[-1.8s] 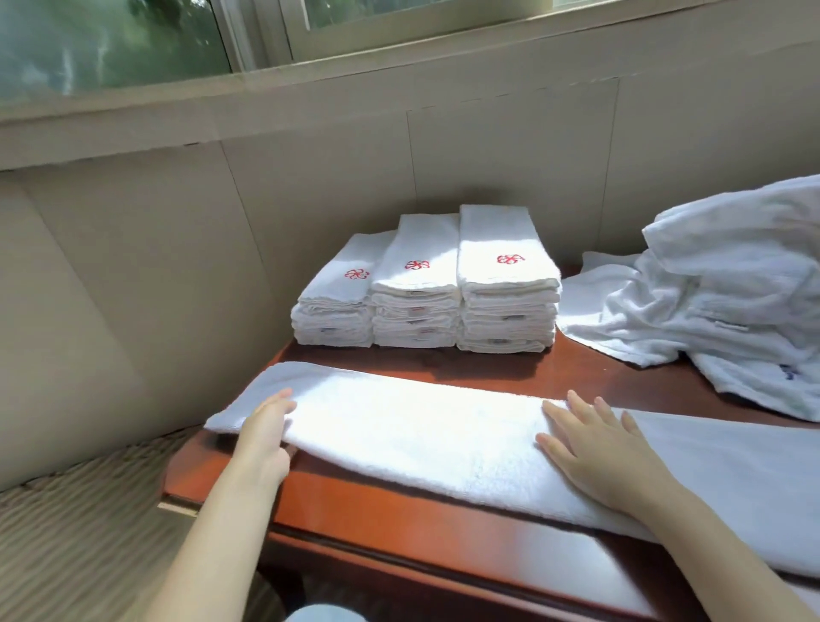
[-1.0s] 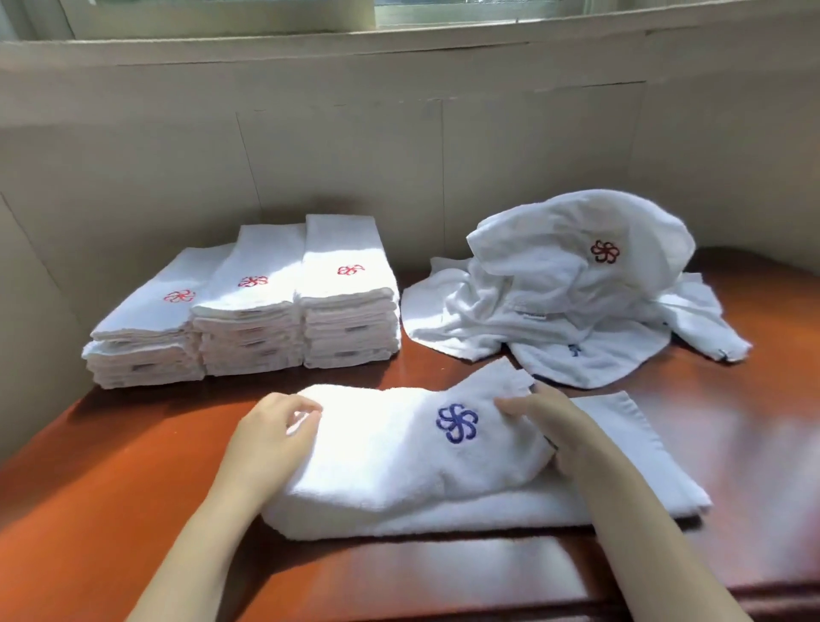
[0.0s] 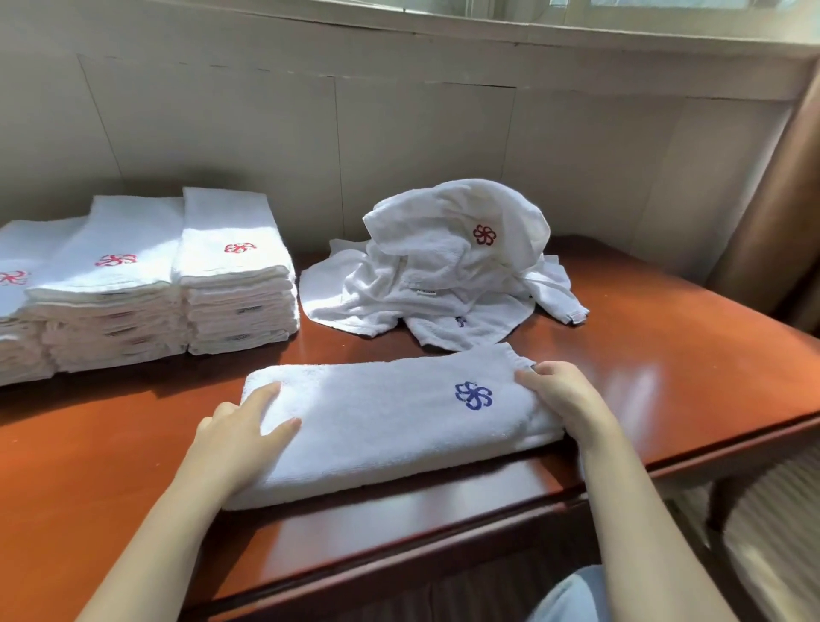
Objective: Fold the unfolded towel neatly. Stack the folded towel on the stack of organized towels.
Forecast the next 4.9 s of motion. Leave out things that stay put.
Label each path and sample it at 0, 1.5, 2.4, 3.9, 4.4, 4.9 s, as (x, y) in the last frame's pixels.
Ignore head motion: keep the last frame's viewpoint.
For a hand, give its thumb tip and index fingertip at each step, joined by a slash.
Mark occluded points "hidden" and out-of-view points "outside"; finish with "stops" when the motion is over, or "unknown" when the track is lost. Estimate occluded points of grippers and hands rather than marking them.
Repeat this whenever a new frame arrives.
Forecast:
white towel with blue flower: (391, 421) (359, 464) (318, 459) (10, 252) outside outside
left hand: (295, 414)/(275, 377) (262, 412)/(267, 372) (251, 415)/(242, 343) outside outside outside/(43, 284)
right hand: (514, 377)/(528, 388) (390, 422)/(369, 383) (349, 392)/(328, 344) (68, 226)/(60, 225) outside/(26, 261) (4, 320)/outside

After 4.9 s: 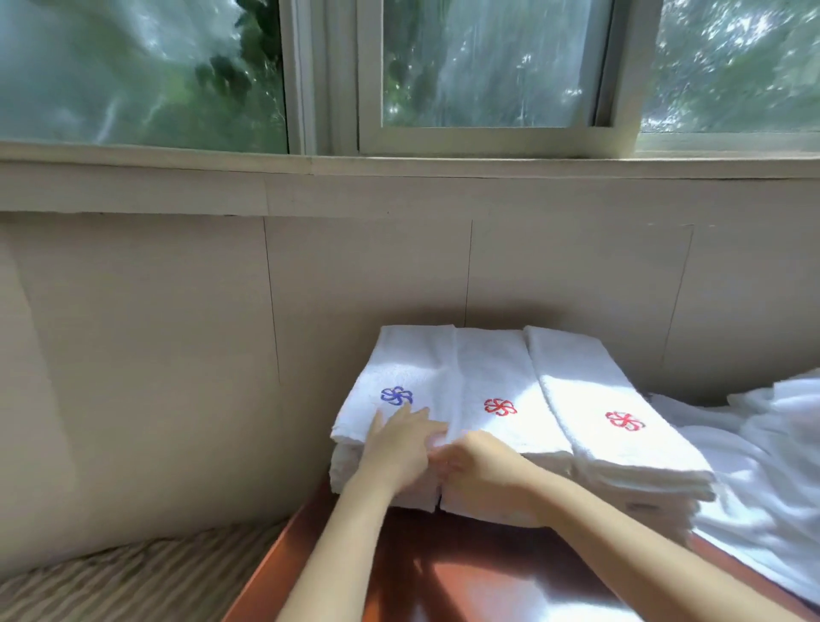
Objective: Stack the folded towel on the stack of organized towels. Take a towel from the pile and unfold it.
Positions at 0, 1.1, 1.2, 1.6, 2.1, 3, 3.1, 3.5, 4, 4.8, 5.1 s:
left hand: (429, 433)/(451, 424) outside/(793, 392) outside/(769, 420) outside outside outside outside outside outside/(359, 582) (333, 505)/(327, 507) (298, 509)/(300, 496)
right hand: (452, 474)/(433, 477) outside outside outside outside outside outside outside outside (754, 572)/(758, 563) outside/(811, 534)

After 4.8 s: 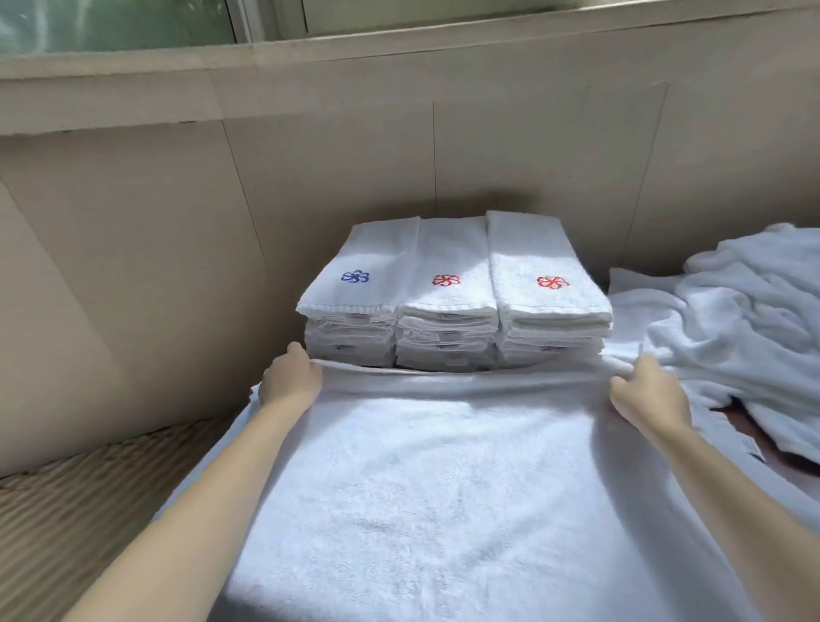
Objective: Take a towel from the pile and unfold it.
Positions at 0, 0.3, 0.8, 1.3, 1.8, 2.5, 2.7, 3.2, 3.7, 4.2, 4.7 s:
white towel with red flower: (461, 494) (474, 484) (493, 520) (497, 519) (494, 519) (549, 482) (552, 489) (541, 495) (516, 476) (512, 484) (520, 528)
left hand: (302, 361)/(298, 363) (266, 358)/(266, 349) (259, 447)/(243, 421) (256, 447)/(235, 451) (674, 466)/(636, 450) (801, 517)/outside (716, 470)/(711, 428) (704, 514)/(704, 468) (678, 499)/(645, 437) (611, 477)/(617, 468) (462, 460)/(468, 451)
right hand: (629, 385)/(635, 378) (665, 368)/(665, 348) (629, 477)/(621, 468) (640, 497)/(648, 505) (755, 534)/(715, 510) (817, 465)/outside outside (789, 459)/(815, 489) outside outside (590, 509)/(586, 482)

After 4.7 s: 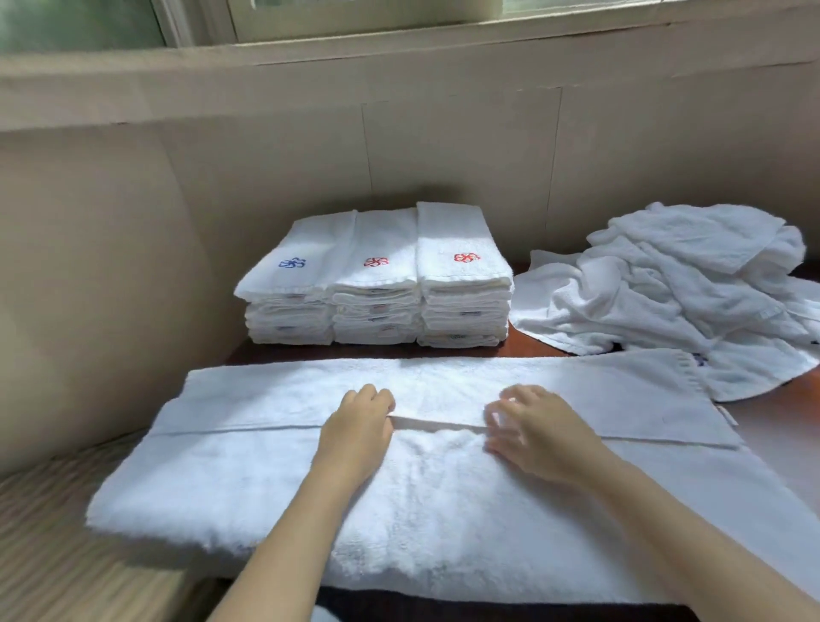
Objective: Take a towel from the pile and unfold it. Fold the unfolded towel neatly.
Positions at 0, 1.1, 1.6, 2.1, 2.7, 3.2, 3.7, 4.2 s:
white towel with red flower: (436, 462) (418, 438) (418, 438) (417, 402) (413, 387) (415, 443) (423, 420) (438, 427)
left hand: (383, 409)/(390, 402) (373, 363)/(355, 354) (254, 553)/(284, 492) (130, 413)/(155, 406) (217, 343)/(210, 361) (187, 383)/(174, 403) (192, 357)/(179, 376) (401, 373)/(391, 366)
right hand: (488, 436)/(488, 416) (501, 371)/(512, 353) (405, 574)/(401, 516) (455, 387)/(462, 397) (452, 345)/(459, 352) (448, 381)/(475, 396) (449, 355)/(465, 373) (494, 413)/(504, 390)

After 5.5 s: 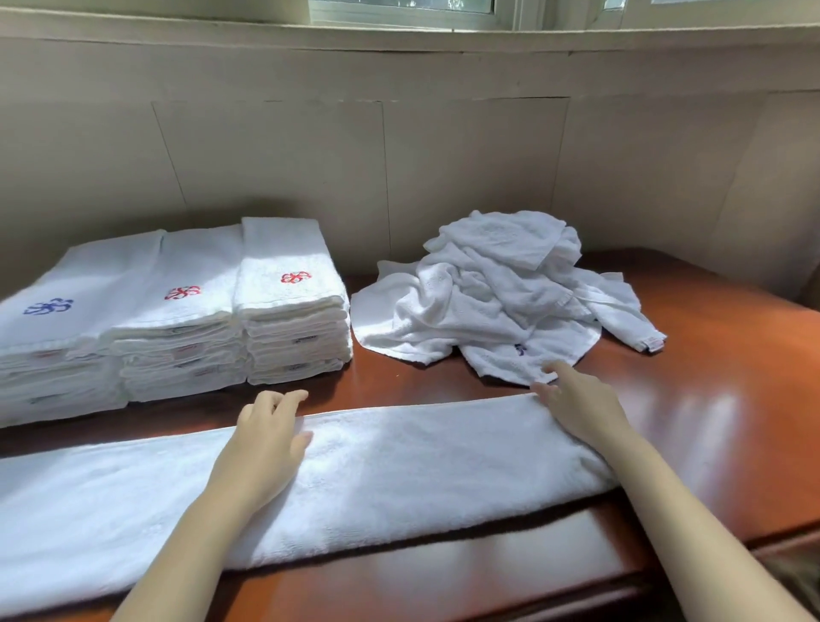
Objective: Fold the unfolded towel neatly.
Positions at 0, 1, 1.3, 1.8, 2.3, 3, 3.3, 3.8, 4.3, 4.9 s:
white towel with red flower: (282, 487) (301, 499) (291, 475) (296, 476) (296, 476) (290, 483) (374, 460) (408, 430) (452, 428) (462, 433)
left hand: (311, 421)/(308, 385) (312, 477)/(290, 424) (311, 444)/(295, 405) (309, 485)/(314, 428) (10, 550)/outside outside (299, 484)/(309, 505) (296, 464)/(279, 423) (332, 433)/(271, 418) (359, 462)/(322, 391)
right hand: (535, 379)/(545, 368) (420, 447)/(427, 411) (420, 417)/(431, 388) (349, 469)/(345, 424) (270, 451)/(277, 415) (220, 448)/(215, 442) (366, 370)/(345, 402) (473, 366)/(474, 352) (554, 364)/(562, 336) (580, 382)/(582, 348)

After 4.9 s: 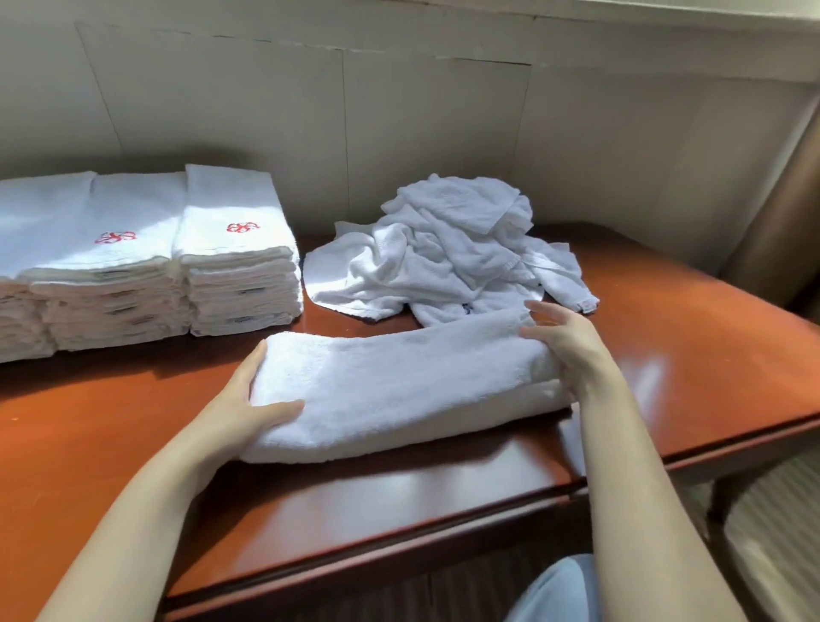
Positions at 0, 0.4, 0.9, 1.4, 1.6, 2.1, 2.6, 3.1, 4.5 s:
white towel with red flower: (410, 385) (411, 393) (411, 391) (404, 392) (421, 378) (401, 302) (368, 407) (358, 448) (138, 230)
left hand: (303, 403)/(269, 338) (312, 376)/(274, 345) (312, 376)/(268, 362) (315, 377)/(296, 404) (307, 357)/(271, 375) (254, 370)/(279, 308) (248, 401)/(246, 395) (301, 404)/(296, 349) (47, 229)/(15, 228)
right hand: (517, 333)/(521, 302) (523, 348)/(522, 341) (535, 351)/(539, 342) (537, 331)/(531, 323) (325, 450)/(333, 374) (411, 253)/(370, 255) (456, 342)/(475, 330) (411, 358)/(428, 321) (159, 197)/(185, 200)

